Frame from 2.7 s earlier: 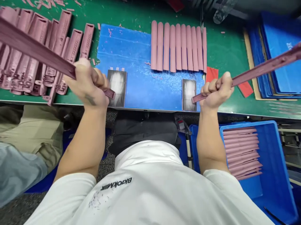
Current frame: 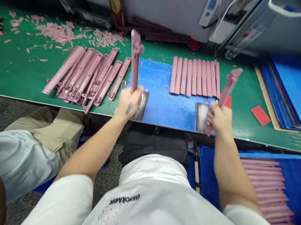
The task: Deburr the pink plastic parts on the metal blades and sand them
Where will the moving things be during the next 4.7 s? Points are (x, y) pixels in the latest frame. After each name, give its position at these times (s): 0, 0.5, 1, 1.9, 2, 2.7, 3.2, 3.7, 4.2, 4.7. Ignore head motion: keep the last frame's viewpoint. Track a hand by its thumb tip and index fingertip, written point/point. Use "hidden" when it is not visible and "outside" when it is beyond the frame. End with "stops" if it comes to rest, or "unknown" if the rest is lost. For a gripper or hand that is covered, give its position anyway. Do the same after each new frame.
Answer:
long pink plastic shell: (135, 72) (131, 63) (127, 52) (155, 76) (155, 75) (166, 71) (171, 69) (169, 68) (166, 72) (166, 72)
long pink plastic shell: (224, 99) (230, 95) (236, 91) (162, 77) (162, 77) (170, 73) (175, 73) (174, 69) (171, 72) (171, 72)
long pink plastic shell: (120, 78) (120, 78) (120, 78) (120, 78) (120, 78) (120, 78) (120, 78) (120, 78) (120, 78) (119, 63)

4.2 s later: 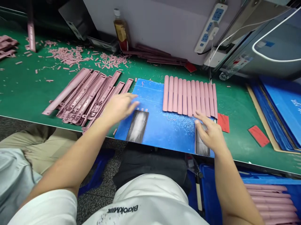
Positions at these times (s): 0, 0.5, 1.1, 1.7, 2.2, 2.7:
long pink plastic shell: (126, 89) (120, 91) (191, 142) (214, 143) (212, 151) (252, 161)
long pink plastic shell: (116, 91) (116, 91) (116, 91) (119, 98) (132, 109) (102, 104)
left hand: (140, 104)/(140, 99) (117, 104)/(116, 105) (143, 130)/(147, 127) (125, 108)/(124, 109) (135, 118)/(135, 119) (130, 101)/(122, 117)
right hand: (195, 120)/(192, 115) (180, 123)/(178, 119) (185, 127)/(180, 130) (200, 125)/(200, 137) (198, 130)/(198, 141) (229, 131)/(229, 145)

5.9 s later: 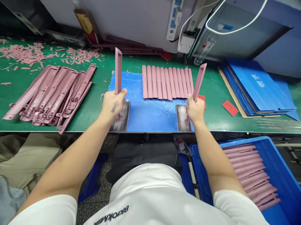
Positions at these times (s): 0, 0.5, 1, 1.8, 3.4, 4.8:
long pink plastic shell: (197, 89) (198, 87) (207, 81) (189, 119) (217, 102) hidden
long pink plastic shell: hidden hidden (100, 63) (118, 147) (76, 99) (105, 97)
right hand: (193, 92)/(193, 108) (195, 90)/(192, 106) (199, 85)/(194, 100) (185, 118)/(184, 109) (200, 99)/(201, 98) unknown

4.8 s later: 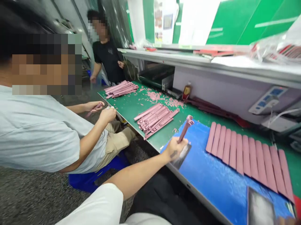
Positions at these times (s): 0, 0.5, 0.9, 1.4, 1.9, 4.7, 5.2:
long pink plastic shell: (183, 133) (193, 120) (177, 131) (156, 135) (159, 136) (194, 124) (161, 140)
left hand: (195, 133)/(183, 142) (196, 127)/(188, 133) (192, 132)/(179, 140) (188, 137)/(176, 144) (187, 139)/(173, 141) (200, 131)/(189, 139) (193, 137)/(180, 145)

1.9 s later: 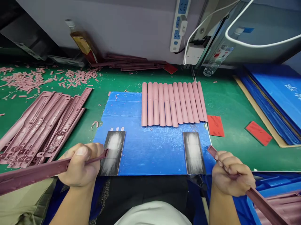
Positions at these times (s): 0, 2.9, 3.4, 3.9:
long pink plastic shell: (247, 187) hidden (242, 182) outside
long pink plastic shell: (52, 169) (111, 106) (70, 163) outside
left hand: (93, 147)/(78, 162) (94, 130)/(107, 138) (88, 146)/(93, 159) (96, 172)/(91, 189)

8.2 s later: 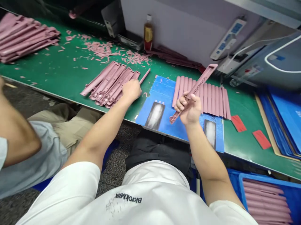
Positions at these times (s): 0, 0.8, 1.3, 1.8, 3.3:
long pink plastic shell: (194, 92) (270, 139) (270, 119) (263, 107) (238, 120)
long pink plastic shell: (139, 83) (151, 100) (163, 77) (171, 69) (140, 90)
left hand: (144, 84)/(141, 86) (172, 98)/(154, 112) (175, 92)/(155, 105) (171, 87)/(157, 98) (127, 87)/(129, 87)
right hand: (191, 89)/(186, 96) (249, 121)/(238, 135) (246, 115)/(234, 129) (244, 107)/(233, 121) (228, 109)/(231, 124)

